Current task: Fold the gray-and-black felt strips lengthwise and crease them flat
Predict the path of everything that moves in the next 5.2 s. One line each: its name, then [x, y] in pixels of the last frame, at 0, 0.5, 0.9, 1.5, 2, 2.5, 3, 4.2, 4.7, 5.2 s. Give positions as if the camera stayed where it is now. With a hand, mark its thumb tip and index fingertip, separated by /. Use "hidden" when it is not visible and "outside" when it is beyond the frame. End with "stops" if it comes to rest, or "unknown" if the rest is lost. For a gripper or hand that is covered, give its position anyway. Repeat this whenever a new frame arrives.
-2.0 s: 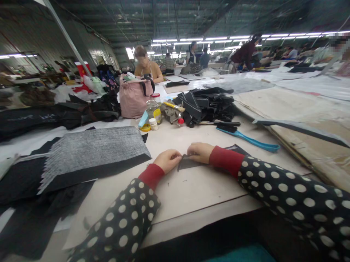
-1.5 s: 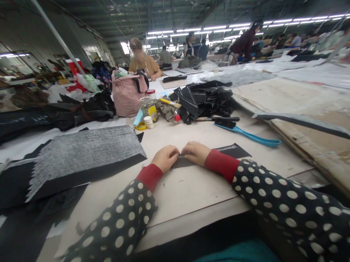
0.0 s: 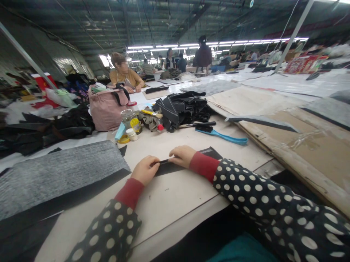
gray-and-black felt strip: [187, 160] [174, 154] [169, 93] [170, 107] stops
gray-and-black felt strip: [264, 122] [264, 122] [264, 122] [264, 122] [224, 114] [186, 170] stops
black felt strip with gray backing: hidden hidden hidden hidden hidden hidden [72, 200] [67, 200] [87, 212] [117, 230]
left hand: [158, 164]/[160, 165] [146, 154]/[146, 152] [153, 155]/[148, 149] [156, 160]/[156, 154] [155, 162]/[158, 157] [104, 164]/[108, 160] [122, 180]/[123, 175] [100, 173]/[103, 174] unknown
right hand: [169, 161]/[170, 158] [188, 145]/[187, 148] [183, 86]/[181, 85] [234, 123]/[235, 115] [229, 117]/[228, 113] [144, 187]/[150, 186] [129, 179]/[128, 179] [107, 194]/[112, 186] [110, 193]/[111, 184] [142, 197]/[149, 209]

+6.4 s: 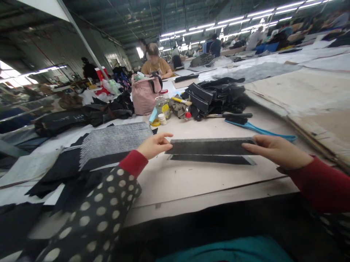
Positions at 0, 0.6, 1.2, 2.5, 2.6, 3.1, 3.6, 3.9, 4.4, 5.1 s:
gray-and-black felt strip: [211, 159] [208, 149] [207, 150] [205, 150] [208, 150] [198, 150] stops
black felt strip with gray backing: [211, 147] [208, 156] [206, 156] [204, 156] [206, 155] [196, 154] stops
left hand: [172, 146]/[174, 137] [176, 153]/[177, 145] [177, 153]/[178, 145] [174, 148]/[177, 150] [190, 146]/[194, 148] [229, 155]/[236, 154] [229, 155]/[240, 153] [229, 155]/[239, 152] [228, 152]/[235, 147] [230, 151]/[236, 149]

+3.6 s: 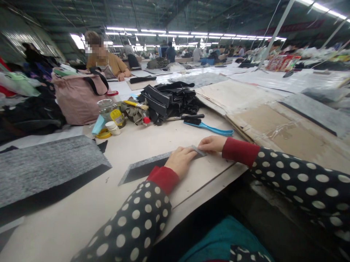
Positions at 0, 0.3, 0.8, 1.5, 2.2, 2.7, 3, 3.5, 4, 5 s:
gray-and-black felt strip: [159, 161] [159, 160] [159, 160] [159, 159] [160, 161] [159, 160] [161, 158] [161, 158] [161, 156] [174, 155]
black felt strip with gray backing: [157, 165] [157, 165] [158, 165] [157, 165] [160, 164] [159, 163] [187, 154] [189, 153] [188, 154] [175, 160]
left hand: [191, 159]/[199, 154] [191, 158]/[199, 153] [189, 156]/[195, 149] [191, 154]/[196, 151] [190, 153]/[187, 140] [189, 153]/[187, 146] [183, 148]/[185, 146] [184, 148]/[188, 146] [185, 150]/[188, 150] [169, 153]/[177, 152]
right hand: [199, 150]/[200, 151] [201, 153]/[197, 152] [201, 155]/[197, 155] [204, 157]/[200, 157] [194, 147]/[195, 150] [191, 150]/[194, 149] [195, 145]/[196, 144] [197, 144]/[190, 143] [194, 148]/[193, 150] [181, 154]/[183, 154]

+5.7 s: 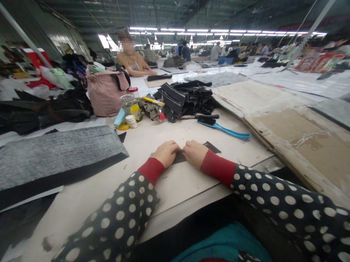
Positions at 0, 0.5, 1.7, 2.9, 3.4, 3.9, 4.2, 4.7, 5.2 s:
gray-and-black felt strip: [180, 154] [180, 154] [195, 184] [196, 186] [195, 188] [194, 186] [197, 187] [188, 148] [189, 148]
black felt strip with gray backing: [180, 159] [178, 159] [193, 189] [194, 191] [193, 192] [191, 190] [194, 191] [185, 154] [187, 153]
left hand: [174, 152]/[181, 151] [165, 154]/[171, 152] [162, 155]/[163, 141] [158, 152]/[163, 151] [153, 154]/[160, 155] [155, 151]/[160, 153] [164, 155]/[166, 154] [159, 152]/[160, 155] [159, 153]/[161, 154]
right hand: [184, 153]/[185, 153] [183, 153]/[175, 152] [185, 162]/[179, 156] [170, 150]/[165, 151] [171, 152]/[166, 155] [176, 152]/[172, 154] [174, 160]/[176, 150] [176, 149]/[171, 150] [172, 152]/[167, 150]

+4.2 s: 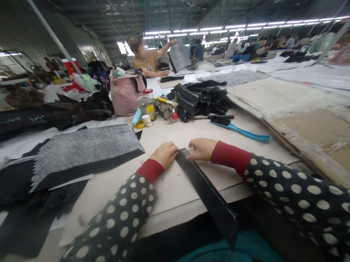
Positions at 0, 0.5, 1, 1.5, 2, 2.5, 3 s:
gray-and-black felt strip: [210, 186] [201, 148] [202, 148] [202, 146] [202, 146] [204, 148] [201, 146]
black felt strip with gray backing: [207, 190] [198, 154] [200, 153] [201, 151] [201, 151] [202, 153] [199, 150]
right hand: [187, 159]/[189, 149] [189, 147]/[184, 148] [185, 151]/[180, 148] [185, 150]/[180, 149] [185, 152]/[184, 154] [188, 154]/[192, 147] [188, 150]/[187, 146]

